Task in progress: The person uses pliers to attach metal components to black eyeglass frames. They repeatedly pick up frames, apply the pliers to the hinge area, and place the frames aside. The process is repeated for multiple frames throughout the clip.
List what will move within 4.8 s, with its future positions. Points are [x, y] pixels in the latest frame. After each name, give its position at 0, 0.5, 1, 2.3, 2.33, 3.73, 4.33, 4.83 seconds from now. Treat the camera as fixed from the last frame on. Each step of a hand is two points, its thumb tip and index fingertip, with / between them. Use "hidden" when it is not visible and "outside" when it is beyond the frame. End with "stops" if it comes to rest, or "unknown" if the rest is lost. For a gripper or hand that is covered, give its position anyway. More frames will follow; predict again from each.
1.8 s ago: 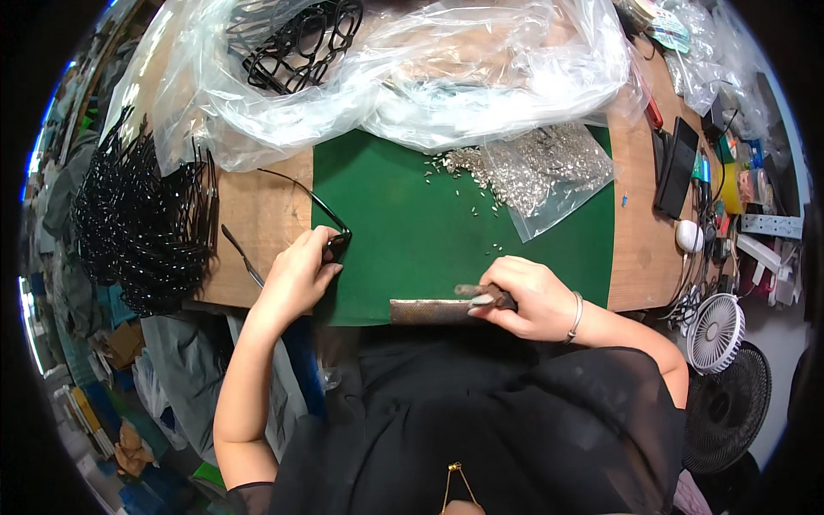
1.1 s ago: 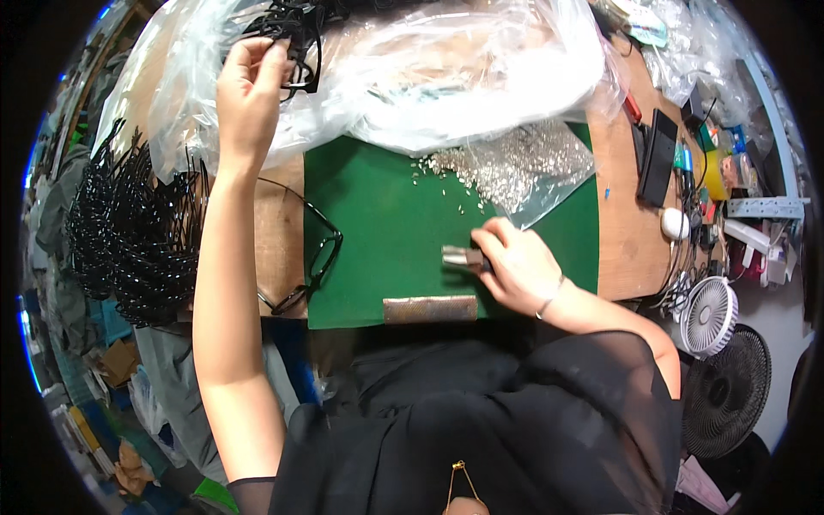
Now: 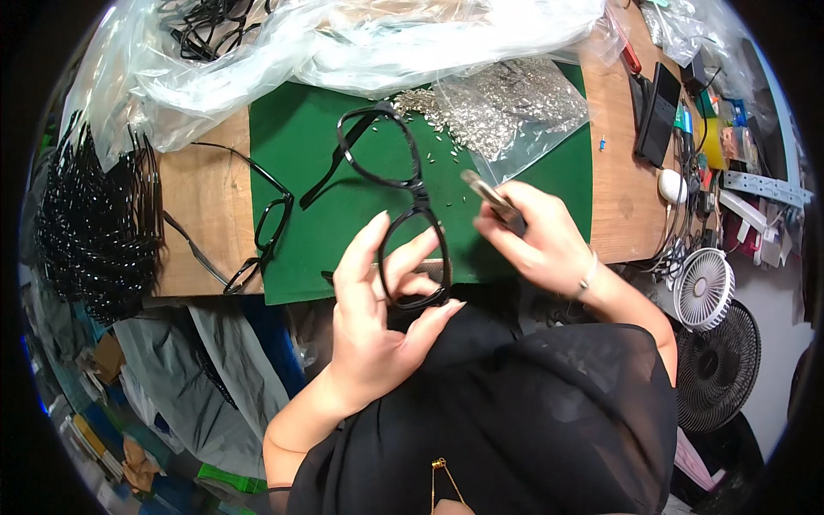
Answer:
metal pliers with dark handles: [498, 203] [512, 243] [505, 276] [455, 197] [454, 198] [468, 233] [474, 293] [452, 317]
black eyeglass frame: [420, 198] [399, 194] [383, 208] [381, 264] [385, 266] [417, 285] [396, 310] [413, 331]
left hand: [450, 307]/[378, 217] [462, 289]/[378, 229] [439, 323]/[343, 225] [424, 344]/[369, 246] [426, 348]/[367, 243] [440, 339]/[429, 282] [416, 365]/[410, 307] [423, 357]/[424, 330]
right hand: [481, 229]/[486, 217] [462, 277]/[466, 264] [476, 319]/[469, 300] [471, 206]/[467, 192] [470, 205]/[468, 192] [436, 276]/[440, 267] [456, 319]/[462, 295] [449, 316]/[458, 296]

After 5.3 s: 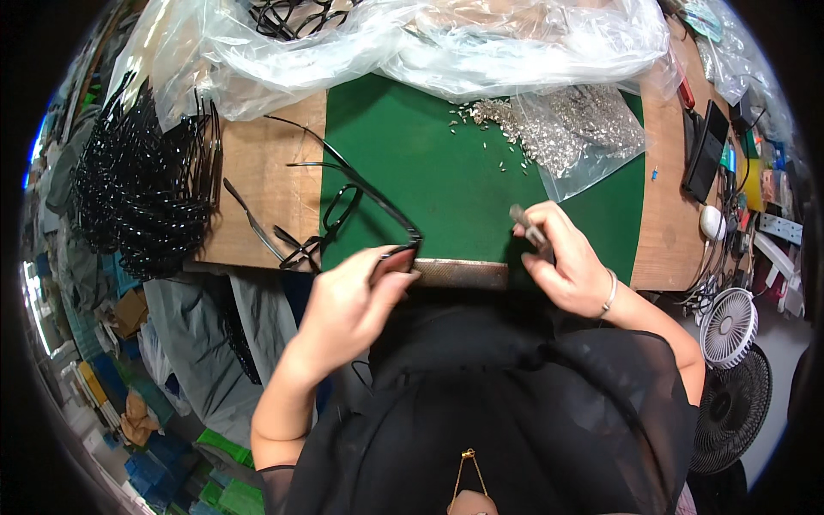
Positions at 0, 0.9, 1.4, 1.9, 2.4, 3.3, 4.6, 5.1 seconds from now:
metal pliers with dark handles: [533, 234] [525, 260] [539, 226] [504, 203] [563, 252] [523, 322] [525, 184] [494, 164]
black eyeglass frame: [397, 248] [313, 238] stops
black eyeglass frame: hidden [288, 5] [202, 37] [466, 235] [470, 196] [467, 213] [457, 266] [464, 260]
black eyeglass frame: hidden hidden [385, 54] [412, 87] stops
left hand: [394, 273]/[392, 237] outside [152, 29]/outside [485, 333]/[439, 251] [509, 297]/[450, 201] [492, 330]/[432, 220] [475, 336]/[442, 248] [477, 310]/[472, 283]
right hand: [523, 262]/[523, 233] [531, 265]/[528, 247] [555, 246]/[555, 219] [520, 220]/[526, 208] [527, 273]/[531, 267] [520, 349]/[518, 319] [528, 209]/[533, 184] [509, 184]/[518, 175]

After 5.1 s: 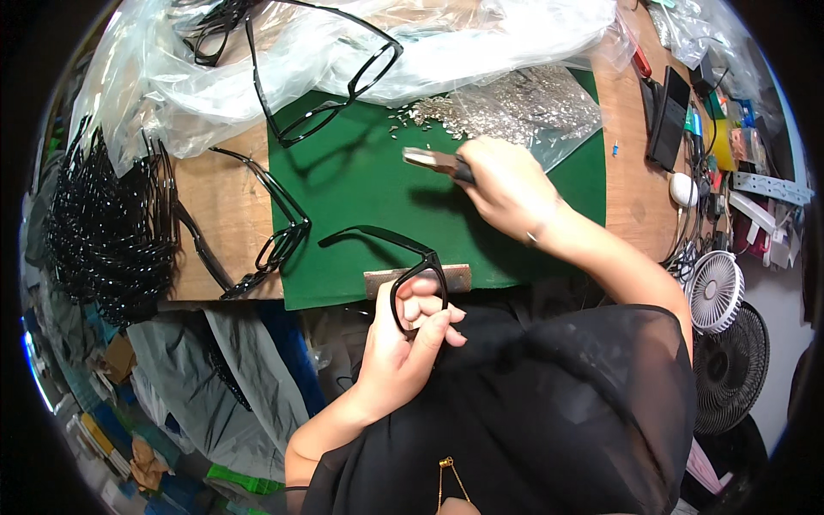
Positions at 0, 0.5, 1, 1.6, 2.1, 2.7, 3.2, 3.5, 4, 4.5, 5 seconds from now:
metal pliers with dark handles: [443, 164] [497, 232] [488, 297] [466, 316] [462, 292] [474, 281] [451, 144] [470, 164] [519, 271] [496, 246] [476, 312]
black eyeglass frame: [422, 267] [439, 273] [416, 313] [430, 331] [315, 262] [290, 265] [272, 267] stops
black eyeglass frame: [345, 99] [345, 99] [345, 99] [345, 99] [345, 99] [344, 105] [366, 246] [403, 239] [406, 214] [420, 204] [417, 216]
left hand: [440, 316]/[432, 289] [467, 322]/[441, 271] [438, 366]/[427, 312] [437, 360]/[440, 333] [324, 295]/[316, 264] [311, 127]/[302, 119] [402, 364]/[331, 294] [443, 333]/[356, 255] [469, 304]/[386, 240] [465, 309]/[384, 228] [456, 329]/[379, 225]
right hand: [461, 183]/[469, 171] [453, 263]/[460, 253] [477, 312]/[476, 292] [468, 318]/[469, 292] [465, 308]/[464, 279] [480, 285]/[476, 265] [468, 160]/[474, 151] [477, 189]/[489, 183] [475, 293]/[479, 282] [461, 301]/[461, 288] [480, 338]/[493, 312]

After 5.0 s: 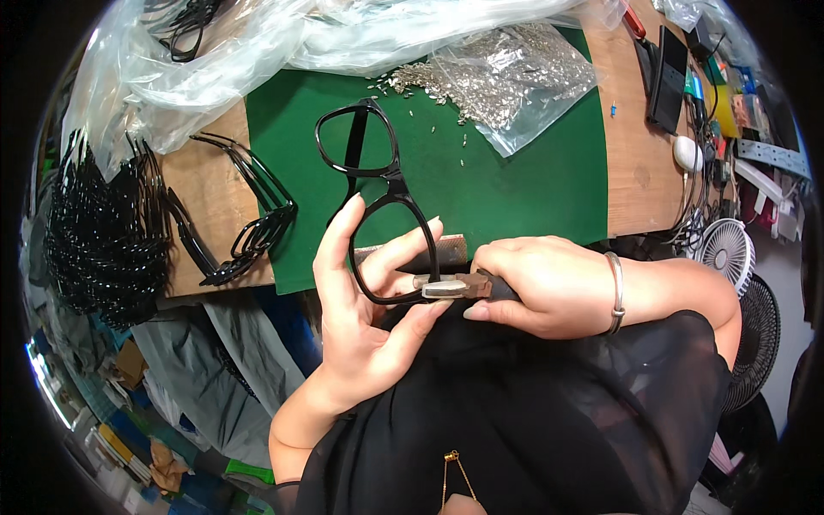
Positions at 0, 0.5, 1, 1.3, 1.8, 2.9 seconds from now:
metal pliers with dark handles: [470, 286] [481, 236] [455, 158] [438, 163] [478, 202] [457, 290]
black eyeglass frame: [397, 185] [354, 215] [357, 248] [385, 289] [424, 255] [420, 308]
left hand: [446, 304]/[351, 197] [422, 330]/[317, 222] [385, 359]/[318, 235] [394, 332]/[393, 311] [458, 301]/[421, 249] [432, 335]/[432, 309]
right hand: [475, 313]/[489, 285] [484, 261]/[485, 207] [470, 180]/[473, 158] [464, 176]/[468, 161] [429, 240]/[436, 232] [466, 291]/[464, 264]

